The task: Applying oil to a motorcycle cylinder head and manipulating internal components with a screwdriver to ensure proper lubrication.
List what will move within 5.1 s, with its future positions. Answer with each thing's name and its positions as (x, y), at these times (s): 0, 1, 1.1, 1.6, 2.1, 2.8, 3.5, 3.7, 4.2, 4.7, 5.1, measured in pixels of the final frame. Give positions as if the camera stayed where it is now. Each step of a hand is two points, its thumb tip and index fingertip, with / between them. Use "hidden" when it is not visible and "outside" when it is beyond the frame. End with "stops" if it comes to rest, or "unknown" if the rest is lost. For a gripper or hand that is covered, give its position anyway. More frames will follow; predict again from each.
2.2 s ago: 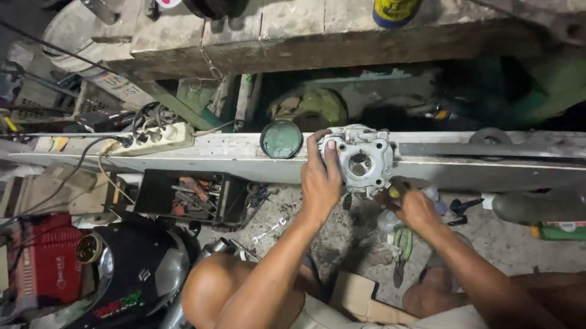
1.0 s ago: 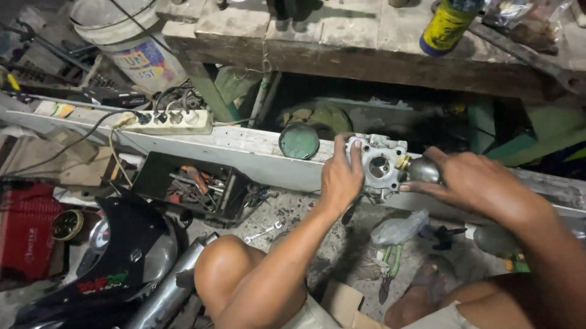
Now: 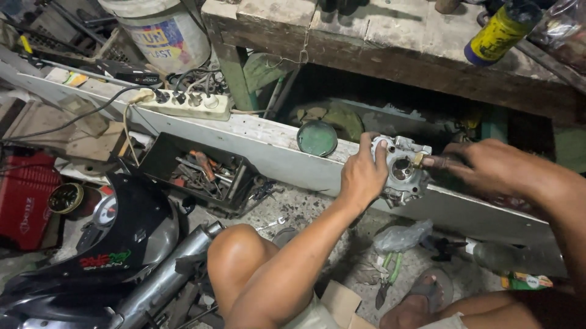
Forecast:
oil bottle with yellow cap and red label: (462, 170) (454, 152) (454, 152) (456, 178) (448, 178) (446, 193) (459, 215) (411, 229) (405, 219) (401, 217) (401, 217)
right hand: (444, 169)/(446, 152) (424, 158)/(454, 139) (423, 155)/(453, 134) (424, 171)/(441, 166) (430, 154)/(460, 180) (436, 190)/(440, 161) (443, 202)/(451, 195) (387, 228)/(395, 219) (396, 224)/(403, 213) (370, 224)/(375, 223) (374, 206)/(375, 204)

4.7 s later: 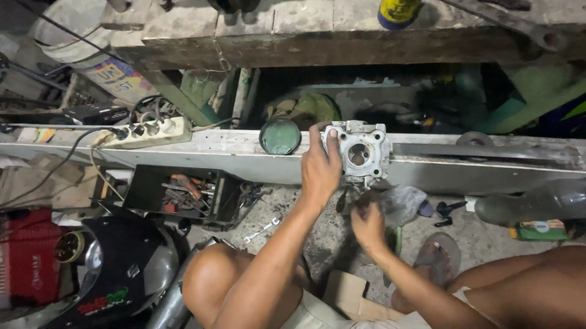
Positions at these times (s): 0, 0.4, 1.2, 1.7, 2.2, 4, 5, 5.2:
right hand: (356, 209)/(362, 206) (351, 193)/(352, 190) (355, 190)/(357, 187) (354, 184)/(357, 182) (360, 178)/(362, 175) (502, 185)/(487, 168) (392, 208)/(392, 206) (391, 210)/(391, 209)

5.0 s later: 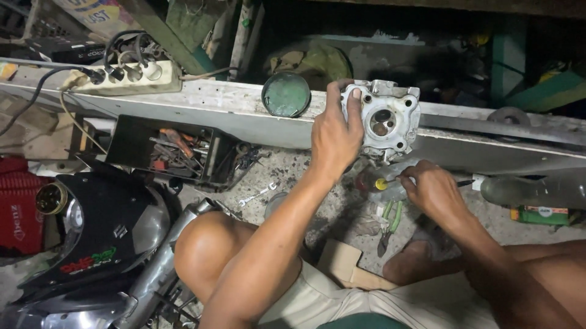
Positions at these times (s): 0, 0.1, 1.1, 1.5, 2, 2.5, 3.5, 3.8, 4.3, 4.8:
oil bottle with yellow cap and red label: (372, 183) (372, 183) (372, 183) (377, 181) (370, 182) (363, 222) (482, 106) (480, 96) (475, 101) (469, 91)
thin metal pick: (394, 180) (393, 178) (401, 193) stops
left hand: (356, 99)/(354, 88) (356, 99)/(354, 89) (358, 97)/(356, 87) (361, 98)/(358, 86) (354, 90)/(354, 80) (351, 87)/(351, 84) (343, 87)/(347, 85) stops
right hand: (404, 183)/(403, 180) (403, 185)/(402, 183) (407, 187)/(409, 177) (382, 196)/(387, 164) (365, 200)/(372, 174) (367, 216)/(358, 198) (442, 140)/(419, 92) (456, 104)/(418, 88) (420, 149)/(425, 122) (413, 147)/(411, 114)

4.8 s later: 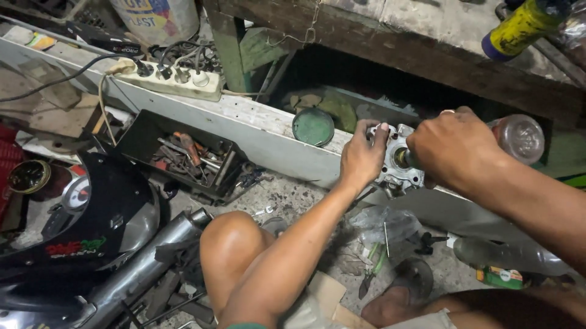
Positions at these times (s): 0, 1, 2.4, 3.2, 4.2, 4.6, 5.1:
oil bottle with yellow cap and red label: (481, 148) (466, 173) (453, 160) (435, 213) (382, 213) hidden hidden
silver motorcycle cylinder head: (399, 158) (401, 157) (400, 152) (403, 152) (407, 155) (410, 151) (413, 151)
left hand: (383, 125)/(378, 125) (383, 123)/(378, 124) (384, 120)/(377, 120) (389, 120)/(380, 122) (388, 120)/(382, 122) (394, 113)/(384, 115) (392, 114)/(391, 114)
right hand: (431, 184)/(432, 158) (443, 196)/(459, 156) (438, 176)/(468, 175) (431, 204)/(453, 198) (378, 213)/(391, 205) (364, 201)/(366, 205) (361, 200)/(367, 210)

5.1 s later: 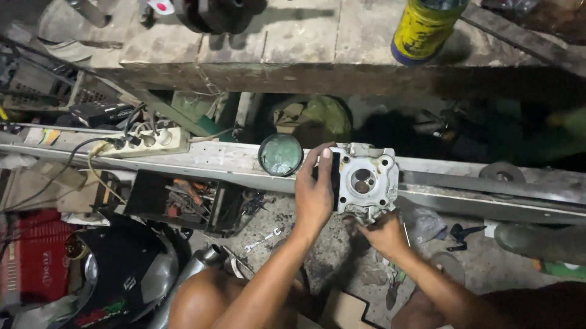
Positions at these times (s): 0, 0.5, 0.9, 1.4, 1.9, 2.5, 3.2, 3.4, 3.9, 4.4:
right hand: (354, 217)/(362, 226) (353, 224)/(365, 228) (353, 232)/(367, 230) (359, 233)/(367, 230) (358, 232)/(366, 230) stops

